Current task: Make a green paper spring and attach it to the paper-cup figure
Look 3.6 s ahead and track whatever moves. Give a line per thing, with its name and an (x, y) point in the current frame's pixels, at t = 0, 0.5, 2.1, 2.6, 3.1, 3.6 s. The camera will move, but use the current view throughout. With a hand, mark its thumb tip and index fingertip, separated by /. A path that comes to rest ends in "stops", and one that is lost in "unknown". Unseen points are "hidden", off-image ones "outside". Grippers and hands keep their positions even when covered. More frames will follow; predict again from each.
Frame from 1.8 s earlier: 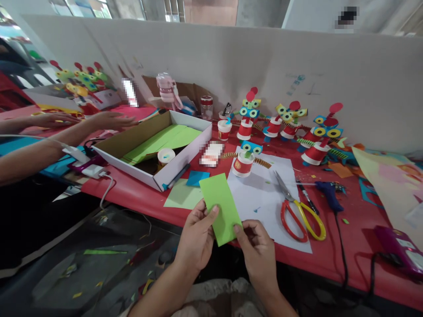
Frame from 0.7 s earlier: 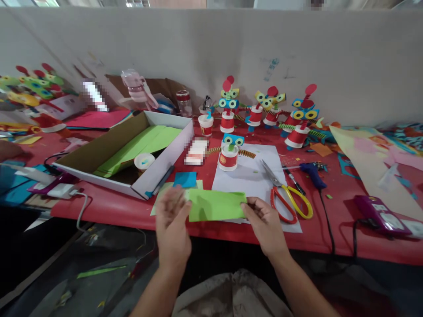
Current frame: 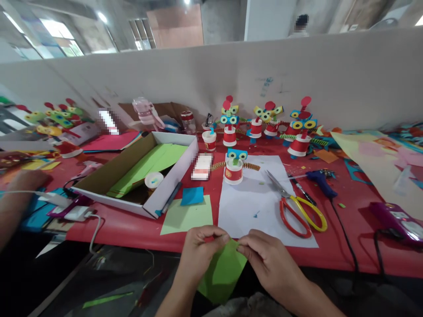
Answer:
bright green paper piece: (223, 269) (235, 240) (202, 205) (216, 218) (218, 223) (209, 226)
scissors with red and yellow handles: (294, 203) (294, 203) (270, 260) (275, 248) (282, 258) (314, 255)
left hand: (230, 236)/(230, 245) (219, 238)/(216, 238) (190, 216)/(185, 206) (204, 223)/(197, 212) (209, 227)/(201, 215) (199, 227)/(192, 215)
right hand: (240, 245)/(236, 256) (261, 227)/(258, 236) (310, 270)/(272, 281) (317, 243)/(267, 257) (327, 259)/(277, 278) (351, 254)/(307, 273)

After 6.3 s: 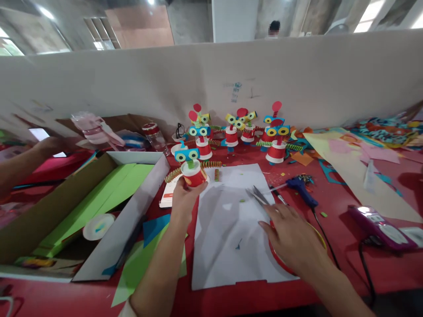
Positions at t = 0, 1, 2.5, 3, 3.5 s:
paper-cup figure with blue eyes and green neck: (192, 172) (192, 172) (190, 174) (197, 175) (203, 176)
right hand: (263, 220)/(260, 208) (212, 195)/(210, 193) (210, 194)/(212, 191) (219, 186)/(216, 187) (221, 199)/(215, 196)

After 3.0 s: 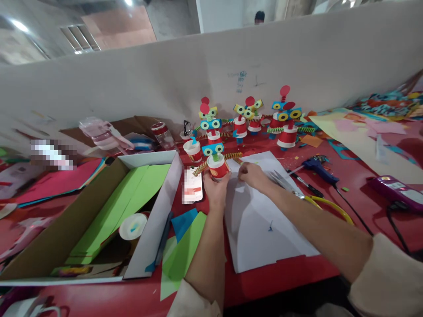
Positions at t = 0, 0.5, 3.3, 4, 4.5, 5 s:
bright green paper piece: (183, 251) (183, 251) (183, 251) (203, 236) (225, 214) (245, 235)
bright green paper piece: hidden hidden hidden hidden (198, 224) (193, 242)
paper-cup figure with blue eyes and green neck: (219, 166) (225, 167) stops
right hand: (238, 176)/(236, 177) (243, 188)/(236, 186) (255, 180)/(255, 184) (228, 207)/(227, 213) (264, 202)/(246, 187) (275, 236)/(263, 224)

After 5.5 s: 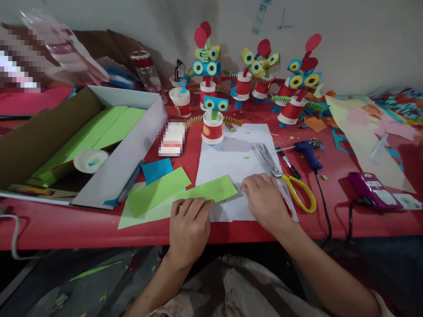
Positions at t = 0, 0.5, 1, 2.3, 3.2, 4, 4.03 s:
bright green paper piece: (210, 191) (217, 193) (220, 191) (217, 191) (217, 192) (223, 195) (224, 195)
left hand: (205, 207)/(213, 203) (215, 208)/(221, 205) (207, 198)/(208, 202) (208, 214)/(220, 202) (219, 212)/(224, 204) (218, 201)/(225, 188) (218, 201)/(225, 189)
right hand: (247, 184)/(244, 188) (234, 208)/(229, 206) (236, 195)/(237, 200) (241, 209)/(231, 205) (238, 208)/(230, 204) (239, 188)/(232, 190) (240, 189)/(232, 190)

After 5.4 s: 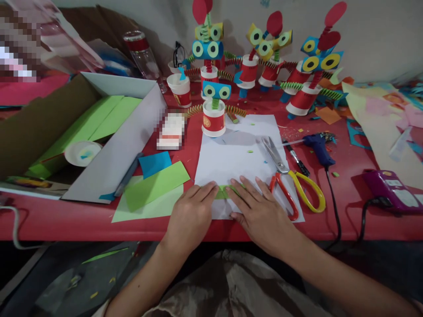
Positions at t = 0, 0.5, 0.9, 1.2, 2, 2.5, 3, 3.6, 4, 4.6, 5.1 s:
bright green paper piece: (222, 192) (217, 192) (214, 192) (212, 192) (223, 191) (209, 170) (151, 139) (150, 138) (150, 143) (156, 143) (168, 146)
left hand: (206, 200)/(219, 188) (195, 198)/(207, 189) (189, 200)/(201, 187) (187, 201)/(199, 186) (216, 197)/(220, 196) (209, 176)/(209, 161) (176, 141)/(181, 143) (177, 142)/(178, 139) (182, 145)/(182, 142) (181, 144)/(176, 143) (143, 130)/(142, 135)
right hand: (234, 210)/(226, 190) (234, 210)/(226, 190) (234, 210)/(226, 190) (233, 210)/(226, 190) (236, 195)/(230, 182) (217, 171)/(217, 172) (168, 148)/(180, 141) (185, 146)/(187, 149) (188, 145)/(194, 145) (185, 151)/(185, 151) (191, 150)/(193, 155)

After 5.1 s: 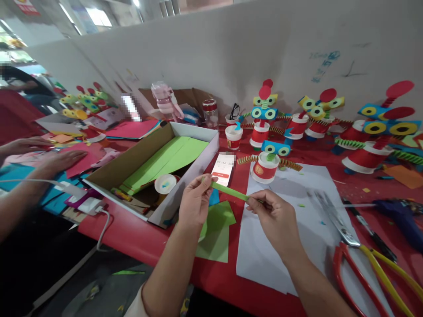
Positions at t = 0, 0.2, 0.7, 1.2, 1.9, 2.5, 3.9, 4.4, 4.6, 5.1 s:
bright green paper piece: (228, 191) (227, 186) (225, 189) (227, 190) (247, 201) (260, 211) (257, 203) (253, 202) stops
left hand: (212, 175)/(210, 177) (220, 179)/(220, 173) (235, 189)/(231, 189) (223, 180)/(220, 181) (239, 196)/(234, 196) (239, 202)/(240, 208) (250, 203)/(242, 178) (266, 212)/(264, 198) (265, 210)/(263, 203) (248, 198)/(253, 192)
right hand: (248, 198)/(248, 203) (248, 197)/(249, 201) (243, 201)/(242, 208) (244, 201)/(244, 208) (270, 210)/(264, 217) (286, 214)/(276, 212) (283, 213)/(277, 211) (281, 213)/(275, 212) (276, 218)/(272, 213) (275, 223)/(268, 219)

